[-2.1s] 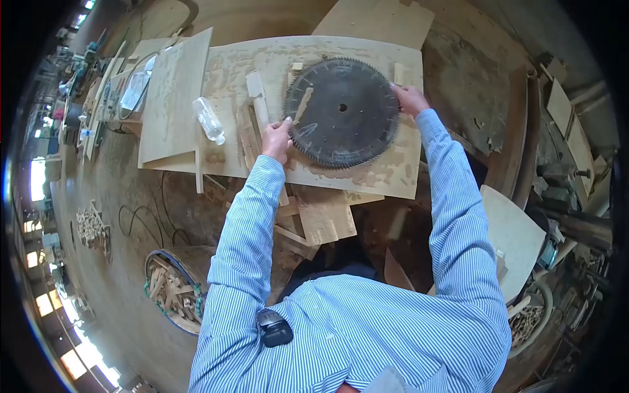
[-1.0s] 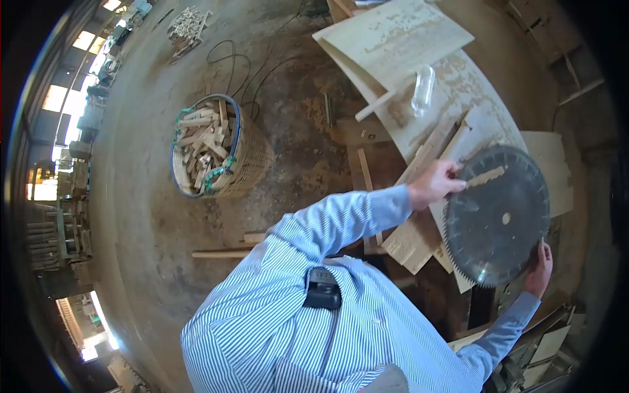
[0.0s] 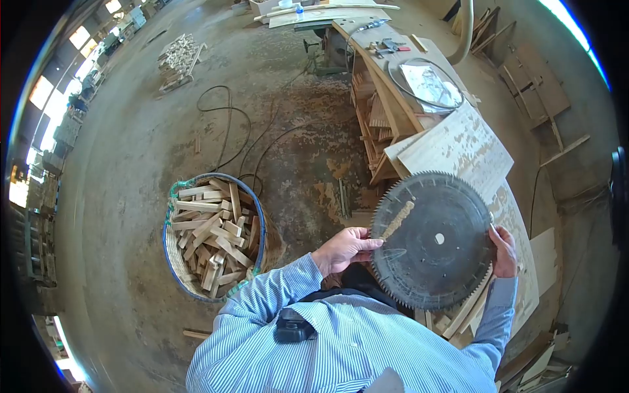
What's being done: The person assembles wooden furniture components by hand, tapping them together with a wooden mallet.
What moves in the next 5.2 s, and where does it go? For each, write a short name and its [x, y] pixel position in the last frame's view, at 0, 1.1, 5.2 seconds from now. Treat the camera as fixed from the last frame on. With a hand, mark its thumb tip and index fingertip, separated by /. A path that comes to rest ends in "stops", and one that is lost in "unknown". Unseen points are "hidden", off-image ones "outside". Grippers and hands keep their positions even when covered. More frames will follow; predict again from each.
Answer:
circular saw blade: [434, 240] [299, 49] [344, 19]
left hand: [380, 240]/[383, 238] [266, 65]/[268, 65] [332, 25]/[332, 27]
right hand: [491, 227]/[490, 231] [328, 28]/[331, 32] [328, 61]/[326, 66]

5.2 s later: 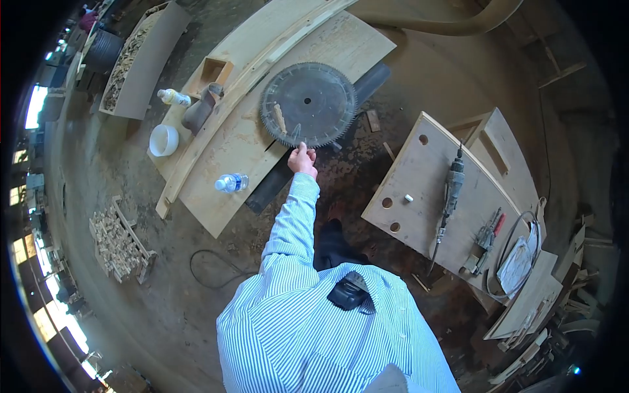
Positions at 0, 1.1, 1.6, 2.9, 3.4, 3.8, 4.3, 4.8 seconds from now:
circular saw blade: [308, 103] [319, 100] [327, 95] [316, 90] [315, 84] [315, 82] [325, 94] [325, 94]
left hand: [301, 141]/[304, 146] [323, 136]/[327, 141] [339, 128]/[345, 133] [320, 124]/[325, 128] [318, 116]/[324, 120] [324, 120]/[328, 123] [387, 181]/[388, 167] [443, 341]/[449, 340]

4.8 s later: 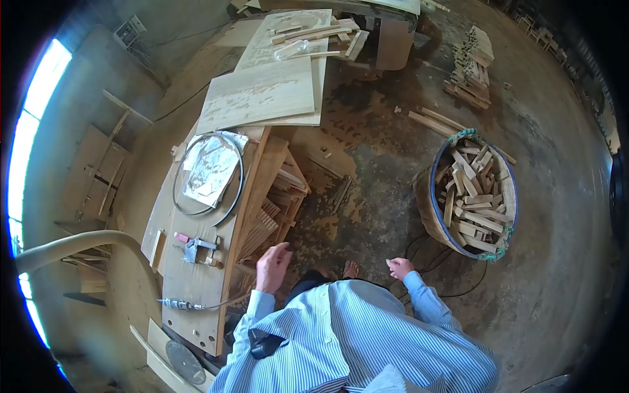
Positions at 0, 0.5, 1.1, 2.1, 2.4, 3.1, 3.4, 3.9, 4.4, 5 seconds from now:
left hand: [287, 255]/[284, 245] [315, 225]/[314, 219] [324, 125]/[307, 108] [364, 128]/[356, 124] [358, 135]/[355, 133] [409, 68]/[405, 68] [400, 76]/[394, 76] [410, 70]/[406, 73] [408, 41]/[403, 45] [392, 5]/[387, 4]
right hand: [385, 260]/[387, 266] [399, 292]/[400, 298] [418, 201]/[418, 203] [439, 140]/[438, 145] [448, 125]/[446, 129] [458, 93]/[457, 97] [473, 73]/[472, 76] [472, 58]/[472, 62] [459, 24]/[460, 26] [435, 2]/outside

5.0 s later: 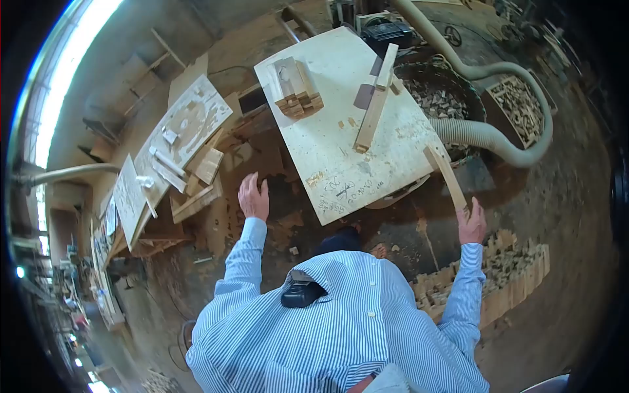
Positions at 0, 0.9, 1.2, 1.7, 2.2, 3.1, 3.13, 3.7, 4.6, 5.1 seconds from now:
sliding plywood saw table with fence and wooden handle: [346, 123] [347, 119] [348, 118] [351, 115] [352, 113] [357, 110] [357, 110] [357, 109] [360, 105] [361, 103]
short wooden slat: [287, 79] [290, 73] [295, 61] [373, 60] [376, 69] [375, 66] [376, 66] [379, 60] [378, 56] [382, 54]
left hand: [266, 182]/[257, 173] [303, 98]/[304, 80] [295, 75]/[288, 64] [368, 73]/[372, 64] [370, 74]/[369, 66] [376, 70]/[372, 64] [376, 69]/[372, 64] [378, 64]/[374, 58] [379, 61]/[374, 52] [378, 59]/[375, 53]
right hand: [461, 208]/[475, 198] [452, 194]/[463, 190] [452, 196]/[464, 191] [452, 194]/[465, 191] [453, 195]/[464, 191] [449, 190]/[456, 192] [449, 190]/[456, 192] [447, 190]/[452, 190] [453, 183]/[459, 189] [460, 181]/[465, 187]

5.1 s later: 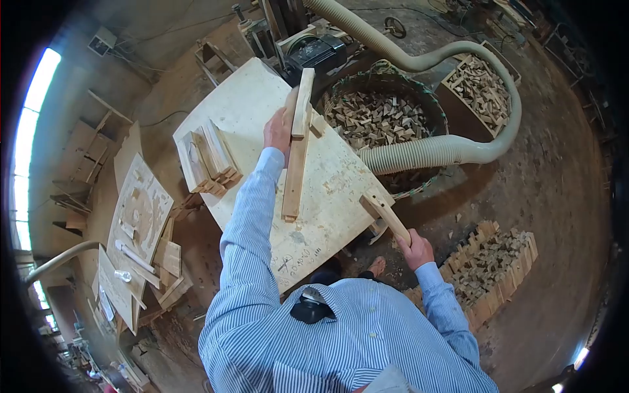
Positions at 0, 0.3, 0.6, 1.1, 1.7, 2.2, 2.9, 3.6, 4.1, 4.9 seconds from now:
short wooden slat: [290, 108] [292, 111] [293, 105] [294, 104] [293, 105] [292, 102] [286, 99] [292, 103] [294, 97] [292, 95]
left hand: [285, 117]/[282, 110] [288, 125]/[283, 125] [290, 114]/[285, 114] [292, 110]/[288, 109] [294, 106]/[289, 104] [293, 103]/[290, 102] [290, 106]/[284, 105] [291, 108]/[285, 109] [293, 101]/[288, 103] [293, 95]/[288, 98]

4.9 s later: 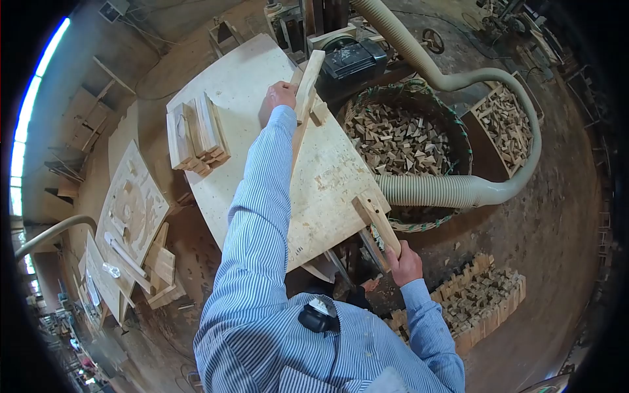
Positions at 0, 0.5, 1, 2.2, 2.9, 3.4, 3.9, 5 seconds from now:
sliding plywood saw table with fence and wooden handle: [275, 150] [275, 152] [269, 157] [275, 152] [278, 149] [271, 153] [268, 152] [258, 138]
short wooden slat: [295, 84] [294, 86] [287, 81] [298, 84] [296, 82] [294, 84] [294, 92] [318, 92]
left hand: [296, 84]/[290, 87] [296, 85]/[290, 86] [288, 86]/[281, 79] [296, 83]/[294, 85] [295, 78]/[292, 81] [295, 81]/[291, 81] [288, 94]/[282, 87] [313, 113]/[303, 99]
right hand: [389, 249]/[397, 247] [392, 248]/[401, 250] [394, 249]/[404, 250] [391, 249]/[401, 250] [390, 246]/[398, 247] [393, 248]/[401, 250] [387, 224]/[400, 202] [328, 86]/[329, 83]

